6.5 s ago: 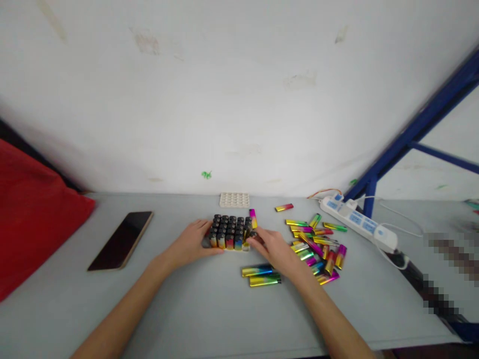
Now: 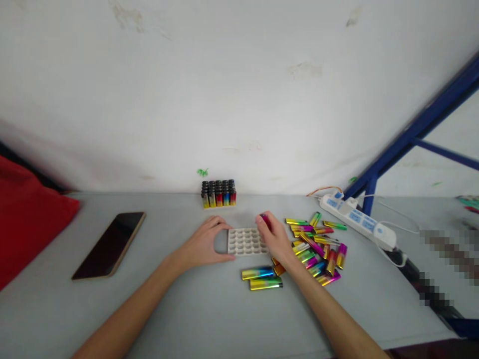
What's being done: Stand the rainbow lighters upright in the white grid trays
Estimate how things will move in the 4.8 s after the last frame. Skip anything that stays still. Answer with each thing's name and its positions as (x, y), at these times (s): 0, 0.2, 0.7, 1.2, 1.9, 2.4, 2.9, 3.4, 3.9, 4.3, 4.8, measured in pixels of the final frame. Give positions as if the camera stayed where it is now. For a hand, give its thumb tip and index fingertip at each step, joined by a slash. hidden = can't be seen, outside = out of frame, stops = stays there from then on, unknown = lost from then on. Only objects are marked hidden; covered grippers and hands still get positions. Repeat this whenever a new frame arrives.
magenta and gold lighter: (266, 221) (251, 226) (236, 227) (229, 228) (229, 228) (229, 228) (229, 228) (229, 228) (229, 228) (229, 228) hidden
blue and gold lighter: (257, 272) (257, 272) (257, 272) (257, 272) (255, 265) (249, 223) (256, 230) (247, 228) (235, 226) (231, 224) (231, 224)
green and gold lighter: (266, 283) (266, 283) (266, 283) (266, 283) (266, 283) (266, 283) (266, 283) (266, 283) (266, 283) (266, 283) (263, 270)
left hand: (233, 258)/(233, 233) (235, 259)/(235, 232) (237, 261)/(236, 232) (237, 259)/(234, 233) (236, 258)/(231, 234) (235, 249)/(229, 231) stops
right hand: (255, 216)/(258, 229) (246, 222)/(252, 233) (234, 227)/(238, 230) (240, 230)/(241, 224) (257, 267)/(258, 262) (242, 211)/(240, 214) (240, 220)/(250, 238) (241, 224)/(246, 234) (231, 230)/(235, 229) (239, 239)/(242, 239) (256, 276)/(255, 267)

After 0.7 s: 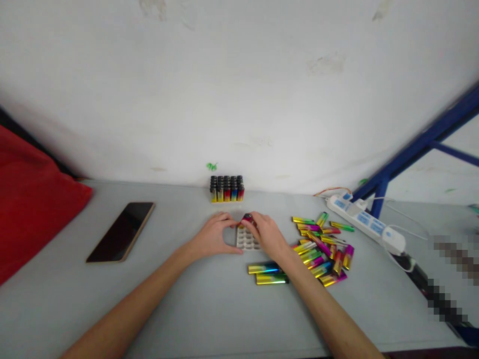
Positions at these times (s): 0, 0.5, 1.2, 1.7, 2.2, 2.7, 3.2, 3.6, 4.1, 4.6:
blue and gold lighter: (263, 268) (263, 268) (261, 260) (259, 218) (264, 225) (256, 222) (242, 221) stops
green and gold lighter: (272, 279) (272, 279) (272, 279) (272, 279) (272, 279) (272, 279) (272, 279) (272, 279) (268, 266) (267, 215)
left hand: (242, 256)/(241, 228) (241, 253)/(238, 229) (240, 252)/(236, 229) (240, 244)/(234, 226) stops
right hand: (239, 222)/(243, 226) (246, 226)/(247, 220) (262, 262)/(263, 258) (251, 205)/(247, 209) (248, 216)/(256, 233) (248, 219)/(253, 230) (237, 225)/(240, 224) (244, 234)/(248, 234) (261, 271)/(259, 263) (263, 204)/(260, 215)

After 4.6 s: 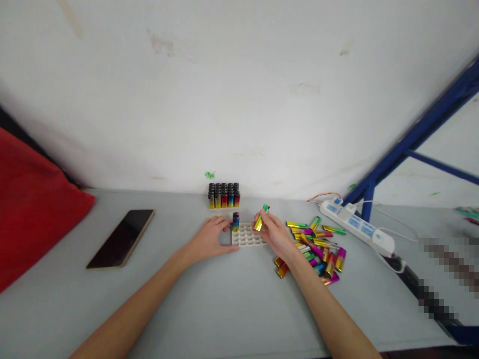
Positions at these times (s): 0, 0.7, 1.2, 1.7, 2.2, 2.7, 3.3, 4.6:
green and gold lighter: (262, 218) (258, 227) (245, 228) (236, 228) stops
magenta and gold lighter: (332, 280) (332, 280) (332, 280) (332, 280) (332, 280) (328, 279) (318, 248) (256, 229)
right hand: (258, 208)/(256, 220) (255, 211)/(257, 234) (238, 225)/(241, 228) (233, 231)/(234, 231) (237, 234)/(242, 236) (331, 280)/(321, 274) (308, 241)/(303, 238) (254, 212)/(247, 233)

